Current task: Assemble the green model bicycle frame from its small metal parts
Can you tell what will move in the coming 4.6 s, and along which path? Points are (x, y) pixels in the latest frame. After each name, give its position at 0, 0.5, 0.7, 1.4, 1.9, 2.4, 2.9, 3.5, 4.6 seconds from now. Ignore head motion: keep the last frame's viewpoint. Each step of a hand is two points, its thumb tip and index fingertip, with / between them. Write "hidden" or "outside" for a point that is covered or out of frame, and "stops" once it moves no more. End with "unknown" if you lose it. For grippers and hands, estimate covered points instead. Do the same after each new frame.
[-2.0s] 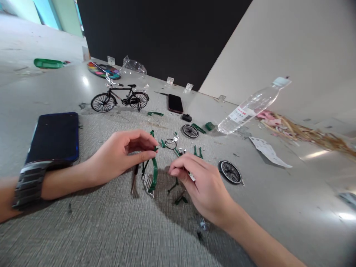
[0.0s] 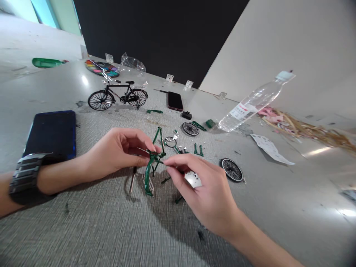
green model bicycle frame: (155, 156) (154, 154) (153, 153) (149, 145) (146, 138) (145, 138) (150, 146) (154, 154) (156, 151)
silver miniature luggage rack: (149, 186) (149, 186) (149, 186) (149, 186) (149, 186) (149, 186) (167, 171) (165, 155) (162, 159)
left hand: (153, 161)/(152, 152) (152, 157)/(153, 149) (151, 157)/(153, 148) (148, 148)/(148, 140) (146, 140)/(145, 131) (146, 138)/(144, 130) (151, 147)/(153, 138) (154, 157)/(158, 147) (152, 158)/(159, 145)
right hand: (172, 168)/(165, 166) (179, 158)/(173, 158) (186, 152)/(179, 149) (185, 153)/(175, 145) (171, 190)/(174, 176) (165, 182)/(150, 179) (174, 168)/(166, 169) (170, 163)/(164, 155) (167, 166)/(163, 158)

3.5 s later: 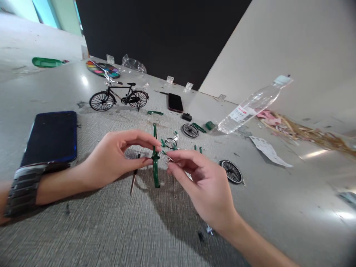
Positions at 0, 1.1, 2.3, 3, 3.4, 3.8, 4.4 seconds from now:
green model bicycle frame: (155, 155) (157, 152) (154, 156) (151, 148) (155, 144) stops
silver miniature luggage rack: (166, 156) (163, 160) (165, 167) (160, 166) (158, 167) (158, 163) (155, 166)
left hand: (156, 158)/(160, 148) (153, 159)/(160, 146) (158, 163)/(165, 158) (153, 156)/(164, 152) (152, 157)/(161, 153) (156, 158)/(156, 149) (156, 157)/(154, 148)
right hand: (171, 164)/(166, 156) (169, 167)/(165, 159) (167, 167)/(160, 162) (160, 176)/(158, 162) (157, 179)/(159, 158) (160, 175)/(164, 156) (163, 178)/(151, 167)

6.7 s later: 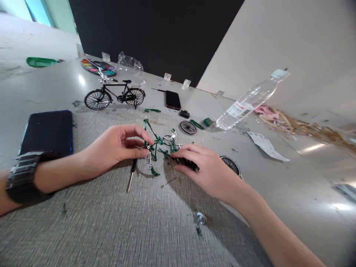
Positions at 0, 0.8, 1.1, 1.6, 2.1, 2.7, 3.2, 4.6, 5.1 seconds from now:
green model bicycle frame: (153, 145) (154, 148) (151, 150) (151, 152) (156, 152) (153, 147) (156, 156) (157, 146) (156, 148)
left hand: (152, 154)/(150, 145) (152, 156)/(149, 147) (151, 159)/(148, 147) (150, 160)/(148, 148) (151, 160)/(149, 149) (149, 156)/(149, 117) (148, 158)/(157, 128) (153, 149)/(161, 150) (152, 168)/(159, 151)
right hand: (175, 165)/(169, 158) (171, 163)/(168, 158) (168, 160)/(166, 155) (168, 156)/(166, 151) (180, 148)/(172, 149) (188, 149)/(179, 146) (187, 148)/(180, 145) (168, 139)/(166, 145) (168, 142)/(165, 145)

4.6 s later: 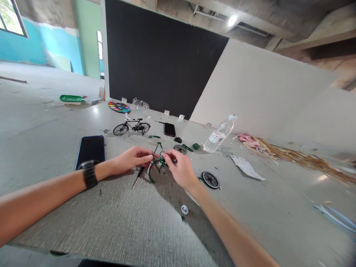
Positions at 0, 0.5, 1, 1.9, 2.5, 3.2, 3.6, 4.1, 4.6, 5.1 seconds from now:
green model bicycle frame: (157, 158) (156, 160) (155, 160) (155, 156) (153, 150) (150, 148) (149, 145) (150, 149) (151, 148) (153, 155)
silver miniature luggage rack: hidden hidden (148, 174) (148, 167) (148, 161) (147, 159) (146, 156) (148, 160) (148, 159) (153, 167)
left hand: (155, 159)/(159, 161) (154, 171)/(158, 162) (153, 172)/(157, 161) (154, 159)/(152, 160) (150, 153)/(145, 149) (149, 153)/(141, 148) (148, 147)/(138, 147) (150, 150)/(140, 148) (150, 155)/(142, 148) (152, 161)/(147, 150)
right hand: (164, 154)/(162, 158) (164, 156)/(162, 158) (163, 156)/(161, 157) (164, 156)/(161, 150) (163, 163)/(162, 146) (178, 157)/(174, 158) (167, 161)/(163, 158) (160, 162)/(160, 153) (161, 162)/(161, 162) (162, 157)/(160, 152)

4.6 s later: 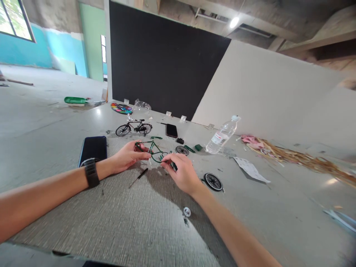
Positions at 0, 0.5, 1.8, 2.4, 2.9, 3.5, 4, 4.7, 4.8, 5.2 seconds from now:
silver miniature luggage rack: (150, 160) (154, 168) (149, 163) stops
left hand: (151, 156)/(143, 149) (153, 162)/(149, 151) (156, 157)/(155, 153) (157, 155)/(156, 156) stops
right hand: (162, 163)/(162, 163) (164, 158)/(162, 153) (181, 154)/(176, 154) (176, 163)/(169, 160) (168, 166)/(165, 164) (168, 169)/(164, 165) (172, 163)/(166, 166) (172, 161)/(166, 158) (170, 163)/(164, 160) (162, 171)/(161, 171)

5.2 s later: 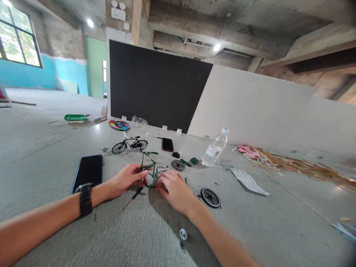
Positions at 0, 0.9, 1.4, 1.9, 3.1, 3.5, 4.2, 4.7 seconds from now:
left hand: (151, 173)/(150, 174) (152, 177)/(153, 173) stops
right hand: (157, 188)/(157, 188) (159, 176)/(159, 173) (158, 175)/(159, 173) (160, 172)/(157, 171) (154, 179)/(153, 181) (153, 181)/(152, 181) stops

